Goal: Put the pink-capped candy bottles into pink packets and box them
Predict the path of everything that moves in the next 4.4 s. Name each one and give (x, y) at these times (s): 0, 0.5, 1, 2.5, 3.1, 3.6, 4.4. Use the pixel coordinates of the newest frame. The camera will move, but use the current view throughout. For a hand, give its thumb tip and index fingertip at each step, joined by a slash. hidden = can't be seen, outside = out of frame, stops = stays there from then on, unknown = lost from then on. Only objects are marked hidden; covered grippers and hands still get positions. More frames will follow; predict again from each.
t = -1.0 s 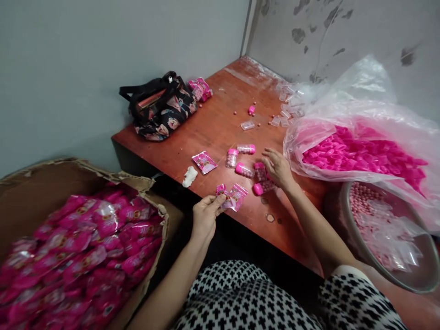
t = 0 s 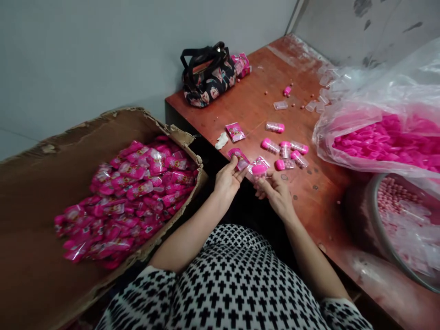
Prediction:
pink-capped candy bottle: (260, 176) (261, 181) (265, 180) (261, 185) hidden hidden hidden
pink printed packet: (239, 159) (251, 163) (261, 163) (257, 168) (261, 172) (245, 178) hidden
left hand: (238, 157)/(237, 158) (251, 161)/(251, 165) (269, 171)/(265, 171) (266, 177)/(261, 182) (267, 181)/(262, 185) (257, 194)/(256, 195) (228, 142)/(228, 139)
right hand: (260, 179)/(260, 177) (262, 185)/(261, 183) (263, 186)/(265, 182) (260, 188)/(259, 185) (264, 191)/(262, 187) (253, 191)/(257, 191) (263, 189)/(263, 194)

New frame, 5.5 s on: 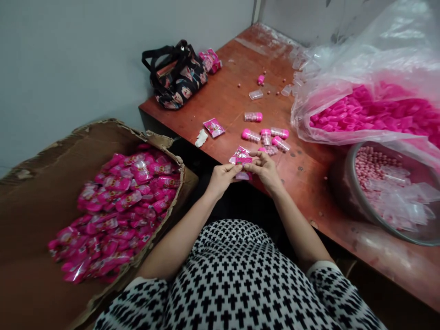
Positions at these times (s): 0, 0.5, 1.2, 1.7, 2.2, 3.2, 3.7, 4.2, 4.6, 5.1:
pink-capped candy bottle: (251, 136) (250, 135) (241, 176) (243, 175) (244, 176) hidden hidden hidden hidden hidden
pink-capped candy bottle: (268, 150) (268, 150) (268, 150) (268, 150) (268, 150) (268, 150) (268, 150) (268, 150) (266, 151) (247, 176)
pink printed packet: (243, 167) (228, 163) (228, 157) (237, 157) (242, 157) hidden hidden hidden hidden hidden
pink printed packet: hidden hidden hidden hidden hidden (240, 158) (243, 155) (241, 174) (233, 168) (232, 158)
left hand: (243, 165)/(244, 168) (230, 162)/(229, 166) (228, 155)/(228, 157) (241, 161)/(240, 163) (248, 167)/(245, 174) (228, 159)/(222, 147) (238, 160)/(241, 155) (242, 173)/(240, 175) (234, 165)/(231, 171) (233, 157)/(233, 158)
right hand: (245, 165)/(250, 156) (249, 137)/(253, 136) (241, 175)/(239, 179) (244, 174)/(241, 178) (245, 172)/(242, 176) (250, 169)/(250, 174) (251, 159)/(254, 154) (245, 167)/(246, 162) (272, 151)/(270, 148) (252, 177)/(247, 178)

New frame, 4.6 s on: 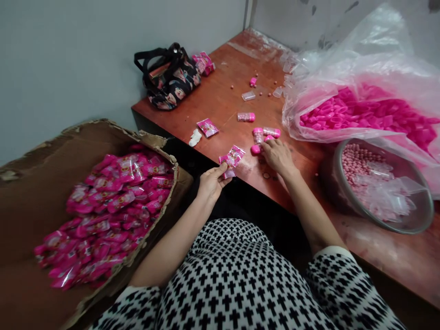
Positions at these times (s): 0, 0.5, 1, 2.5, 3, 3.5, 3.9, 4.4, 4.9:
pink-capped candy bottle: (259, 149) (241, 173) (240, 172) hidden hidden hidden hidden hidden hidden
pink-capped candy bottle: (258, 136) (258, 136) (258, 136) (258, 136) (258, 136) (258, 133) (252, 154) (240, 173) (240, 173)
pink printed packet: (227, 166) (226, 156) (232, 155) hidden hidden hidden hidden hidden hidden
pink printed packet: hidden hidden hidden (236, 155) (239, 156) (233, 163) (222, 158) (227, 156) (235, 154)
left hand: (228, 163)/(225, 169) (226, 155)/(226, 157) (238, 159)/(235, 161) (235, 159)/(236, 154) (237, 161)/(233, 152) (234, 163)/(232, 166) (220, 154)/(220, 158) (231, 155)/(230, 161) (239, 161)/(238, 167)
right hand: (265, 150)/(263, 147) (245, 174)/(240, 176) (244, 173)/(240, 172) (247, 164)/(247, 168) (241, 155)/(245, 148) (251, 136)/(259, 134) (251, 151)/(249, 158) (240, 173)/(237, 175) (240, 174)/(237, 175)

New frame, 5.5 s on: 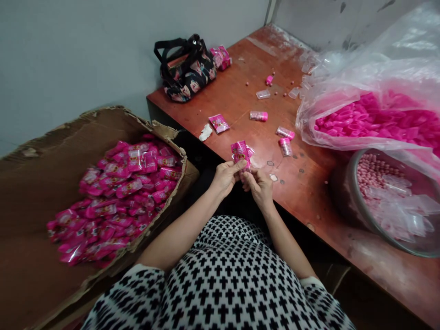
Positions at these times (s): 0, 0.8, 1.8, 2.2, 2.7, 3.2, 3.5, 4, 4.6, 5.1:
pink-capped candy bottle: (285, 147) (285, 147) (285, 147) (285, 147) (286, 145) (249, 175) (247, 174) (256, 171) (256, 173) (260, 168)
pink printed packet: hidden hidden (246, 154) (245, 160) (237, 163) (235, 158) (236, 156) (234, 155) (249, 171) (232, 160)
left hand: (247, 162)/(246, 167) (244, 168)/(244, 172) (241, 155)/(244, 153) (247, 161)/(246, 162) (240, 162)/(235, 167) (238, 154)/(237, 158) (243, 155)/(239, 159) (240, 155)/(239, 159) (250, 176)/(251, 170) (236, 161)/(234, 165)
right hand: (246, 174)/(246, 172) (244, 171)/(247, 170) (256, 155)/(258, 153) (246, 160)/(250, 151) (285, 147)/(290, 149) (251, 176)/(247, 176) (251, 175)/(247, 176) (259, 171)/(254, 175) (258, 161)/(254, 168) (264, 158)/(257, 166)

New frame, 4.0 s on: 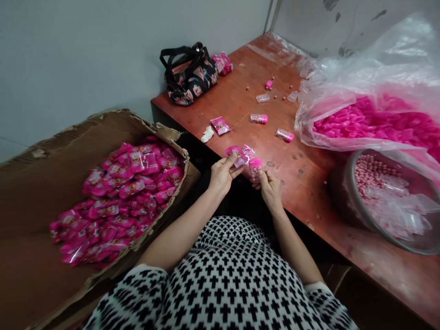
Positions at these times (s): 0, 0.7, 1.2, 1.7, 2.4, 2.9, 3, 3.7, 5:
pink-capped candy bottle: (256, 171) (256, 172) (260, 168) (265, 166) (272, 163) (272, 163) (272, 163) (260, 173) (257, 174)
pink printed packet: (235, 156) (250, 171) (233, 161) (250, 166) (250, 179) (245, 172) (241, 168) (236, 159) (240, 155)
left hand: (240, 156)/(239, 160) (250, 176)/(251, 169) (237, 161)/(235, 165) unknown
right hand: (259, 170)/(254, 175) (258, 161)/(254, 168) (264, 158)/(257, 166) (253, 158)/(254, 149) (251, 169)/(255, 165) (276, 163)/(277, 156) (271, 169)/(273, 161) (264, 176)/(259, 179) (261, 178)/(258, 169)

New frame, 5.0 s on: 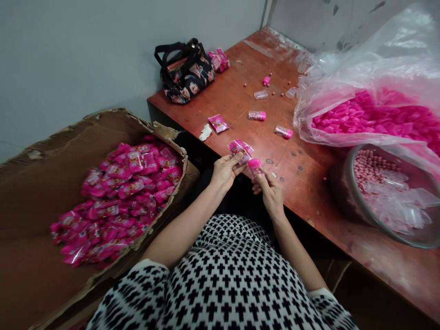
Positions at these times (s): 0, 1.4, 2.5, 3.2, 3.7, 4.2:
pink-capped candy bottle: (256, 171) (253, 170) (248, 165) hidden hidden hidden
left hand: (243, 153)/(241, 155) (247, 153)/(247, 156) (249, 158)/(250, 162) (243, 157)/(239, 147) (242, 153)/(245, 150) unknown
right hand: (260, 176)/(257, 166) (253, 173)/(253, 173) (253, 172)/(256, 167) (255, 162)/(255, 166) (256, 151)/(259, 148) (248, 148)/(253, 141)

